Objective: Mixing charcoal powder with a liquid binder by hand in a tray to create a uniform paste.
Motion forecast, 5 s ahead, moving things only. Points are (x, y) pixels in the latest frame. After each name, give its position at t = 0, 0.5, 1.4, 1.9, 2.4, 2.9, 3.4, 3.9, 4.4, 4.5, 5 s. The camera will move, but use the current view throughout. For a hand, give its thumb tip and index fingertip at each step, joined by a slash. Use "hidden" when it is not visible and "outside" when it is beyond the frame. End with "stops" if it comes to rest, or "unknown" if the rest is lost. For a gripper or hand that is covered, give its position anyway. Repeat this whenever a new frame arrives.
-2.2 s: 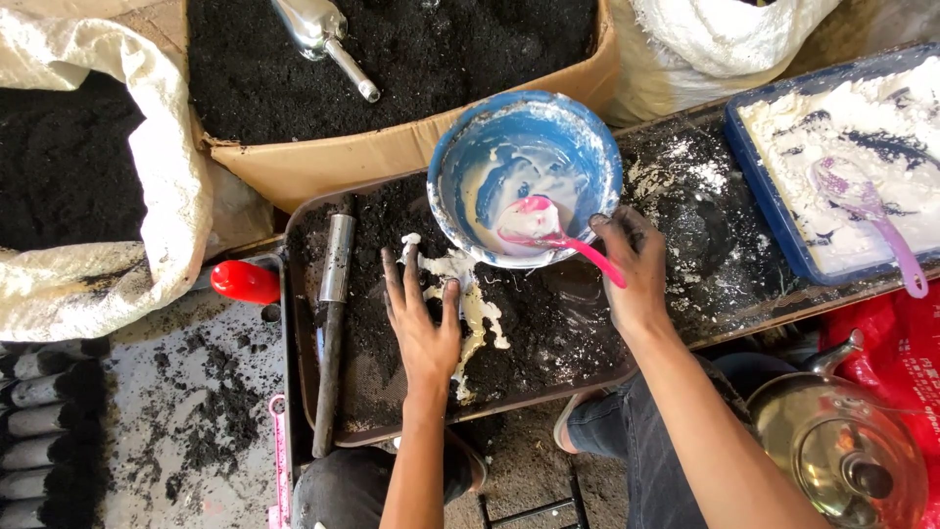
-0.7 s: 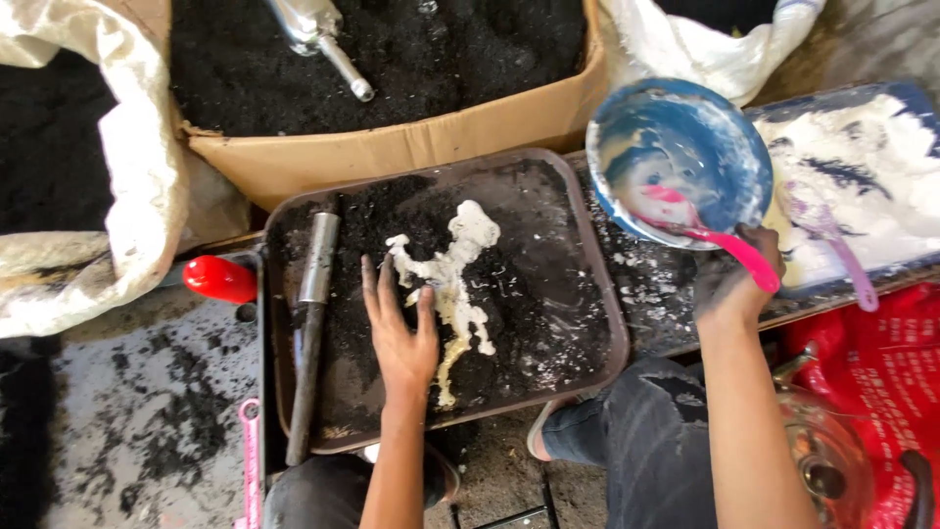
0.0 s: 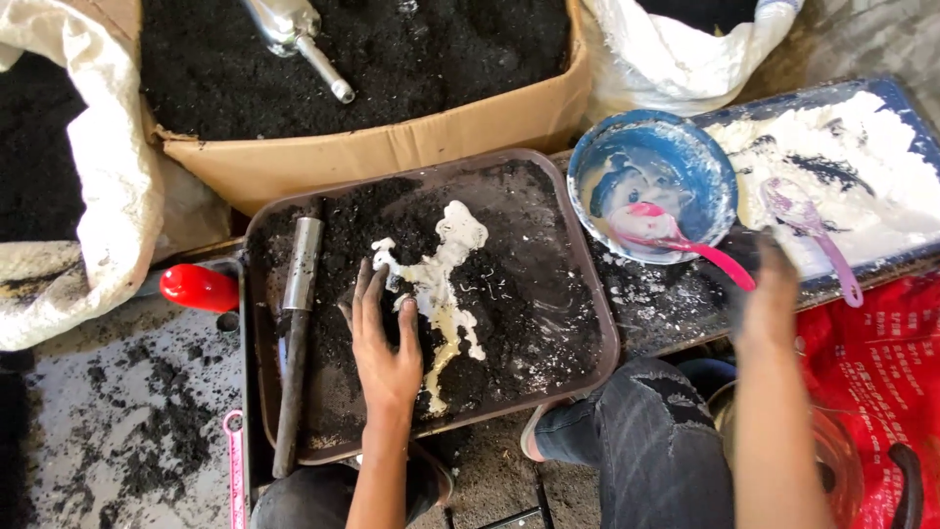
black charcoal powder mixture: (448, 289) (448, 289) (446, 291) (439, 295) (441, 293) (425, 299) (417, 297) (407, 293) (420, 294) (426, 297) (428, 292)
left hand: (409, 303)/(386, 267) (397, 329)/(346, 301) (386, 306)/(345, 275) (382, 301)/(342, 270) (387, 300)/(351, 270) (399, 302)/(364, 267) (389, 302)/(372, 271) (375, 293)/(356, 278) (425, 303)/(382, 260) (427, 305)/(396, 269) (394, 323)/(392, 283)
right hand: (781, 236)/(749, 231) (448, 230)/(456, 188) (455, 239)/(461, 208) (460, 234)/(456, 207) (447, 248)/(452, 208) (435, 274)/(444, 257) (439, 320)/(423, 280) (425, 314)/(409, 267) (445, 339)/(445, 247) (431, 344)/(426, 252) (442, 294)/(429, 266)

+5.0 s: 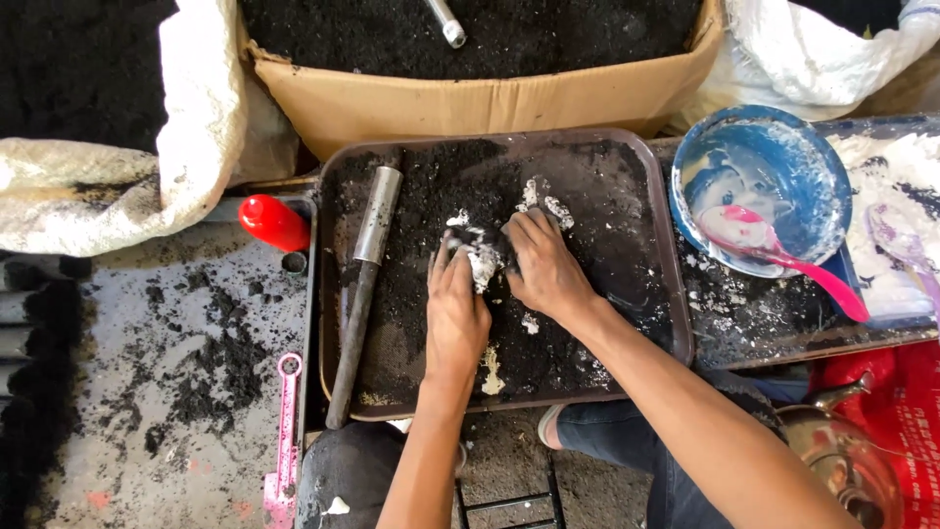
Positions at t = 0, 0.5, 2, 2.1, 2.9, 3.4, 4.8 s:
left hand: (464, 292)/(468, 250) (485, 280)/(473, 255) (454, 250)/(445, 222) (456, 248)/(446, 222) (458, 247)/(445, 224) (468, 257)/(463, 231) (493, 266)/(492, 292)
right hand: (511, 270)/(503, 238) (503, 296)/(483, 241) (518, 311)/(520, 259) (497, 393)/(486, 344) (490, 342)/(478, 286) (543, 276)/(539, 255) (535, 258)/(536, 268)

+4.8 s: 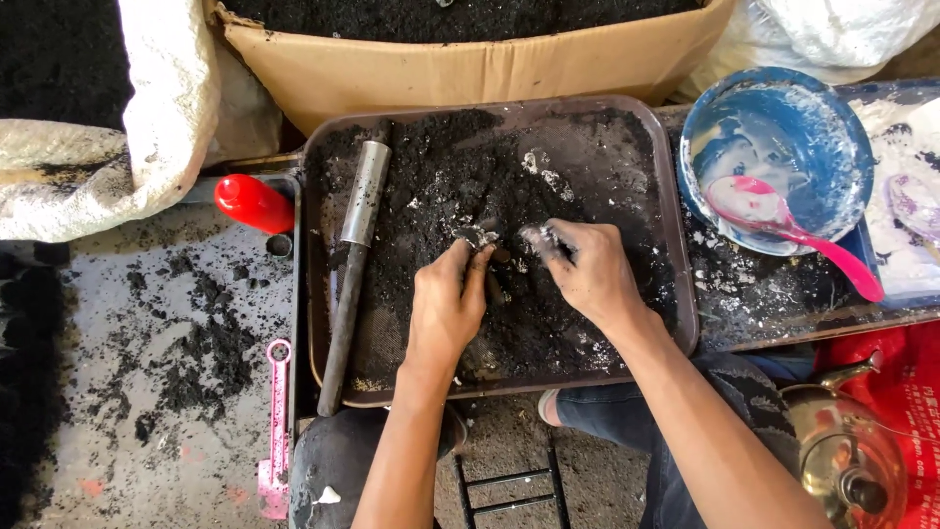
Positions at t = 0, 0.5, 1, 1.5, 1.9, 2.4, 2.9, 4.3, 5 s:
black charcoal powder mixture: (496, 242) (494, 241) (497, 234) (493, 239) (497, 244) (497, 237) (495, 244) (516, 244) (512, 241)
left hand: (487, 249)/(486, 277) (491, 256)/(501, 315) (493, 282)/(514, 234) (489, 243)/(484, 203) (497, 251)/(495, 213) (480, 237)/(440, 202) (484, 255)/(456, 216) (503, 250)/(476, 199) (501, 250)/(478, 199)
right hand: (532, 239)/(533, 250) (506, 274)/(484, 253) (527, 237)/(520, 230) (499, 266)/(496, 245) (523, 256)/(519, 249) (489, 281)/(523, 193) (497, 265)/(527, 199) (568, 290)/(561, 239) (550, 311)/(543, 272)

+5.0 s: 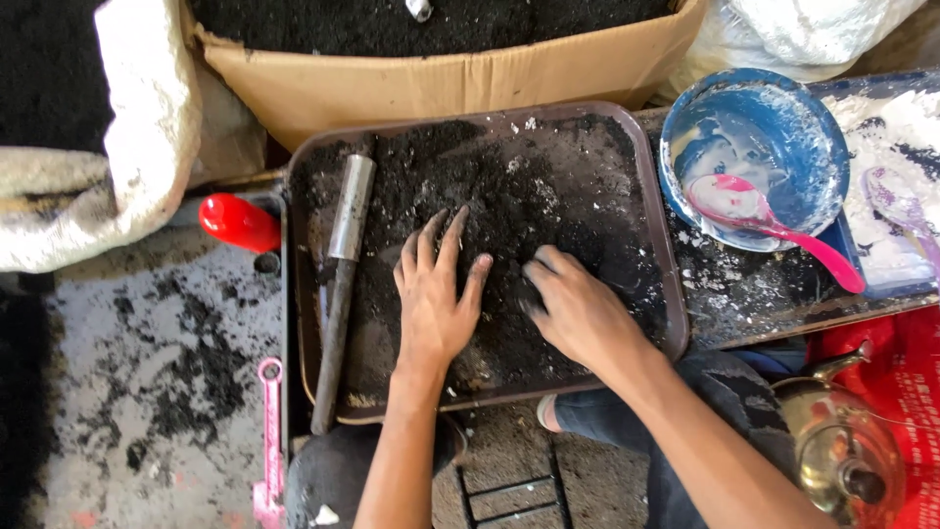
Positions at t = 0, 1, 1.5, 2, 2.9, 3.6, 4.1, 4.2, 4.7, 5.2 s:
left hand: (491, 259)/(466, 210) (476, 251)/(457, 211) (467, 246)/(441, 220) stops
right hand: (543, 318)/(535, 279) (556, 250)/(554, 226) (534, 302)/(529, 273) (517, 275)/(515, 267) (542, 240)/(534, 251) (522, 235)/(505, 244) (544, 298)/(538, 266) (545, 306)/(535, 277) (526, 254)/(522, 243) (558, 226)/(551, 185)

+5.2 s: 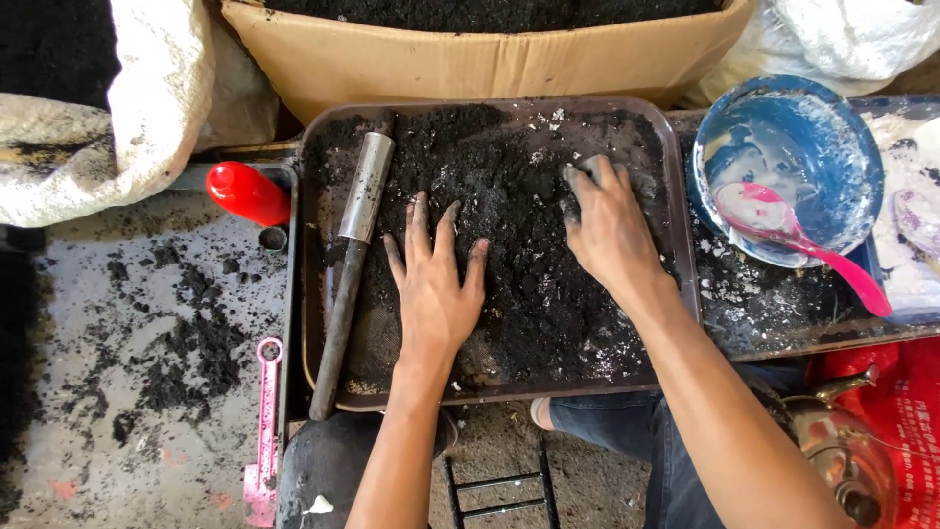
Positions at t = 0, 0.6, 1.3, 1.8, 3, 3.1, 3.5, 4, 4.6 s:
black charcoal powder mixture: (517, 247) (521, 245) (517, 250) (519, 247) (509, 245) (508, 246) (498, 250) (487, 245) (507, 253)
left hand: (486, 242)/(457, 209) (488, 242)/(459, 209) (488, 244)/(459, 210) (486, 240)/(461, 194) (490, 239)/(466, 191) (470, 230)/(442, 185) (473, 189)/(443, 151) (456, 189)/(454, 186) (511, 331)/(458, 191)
right hand: (578, 223)/(574, 180) (571, 215)/(568, 185) (575, 268)/(563, 235) (573, 256)/(571, 226) (521, 259)/(507, 228) (529, 244)/(528, 203) (478, 214)/(488, 160) (482, 218)/(482, 182) (541, 350)/(543, 222)

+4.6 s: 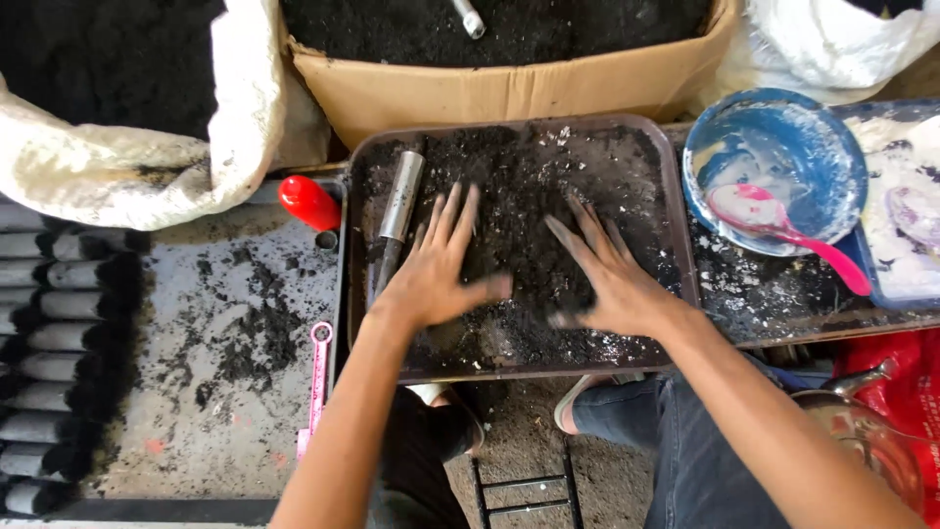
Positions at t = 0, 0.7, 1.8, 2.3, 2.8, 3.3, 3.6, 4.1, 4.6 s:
left hand: (520, 310)/(476, 201) (486, 274)/(492, 208) (527, 239)/(504, 213) (519, 241)/(498, 212) (516, 239)/(497, 215) stops
right hand: (550, 334)/(547, 224) (545, 268)/(525, 209) (556, 267)/(554, 207) (550, 245)/(550, 185) (550, 242)/(545, 195) (554, 291)/(542, 239) (545, 275)/(535, 244) (534, 270)/(530, 232) (576, 271)/(565, 239)

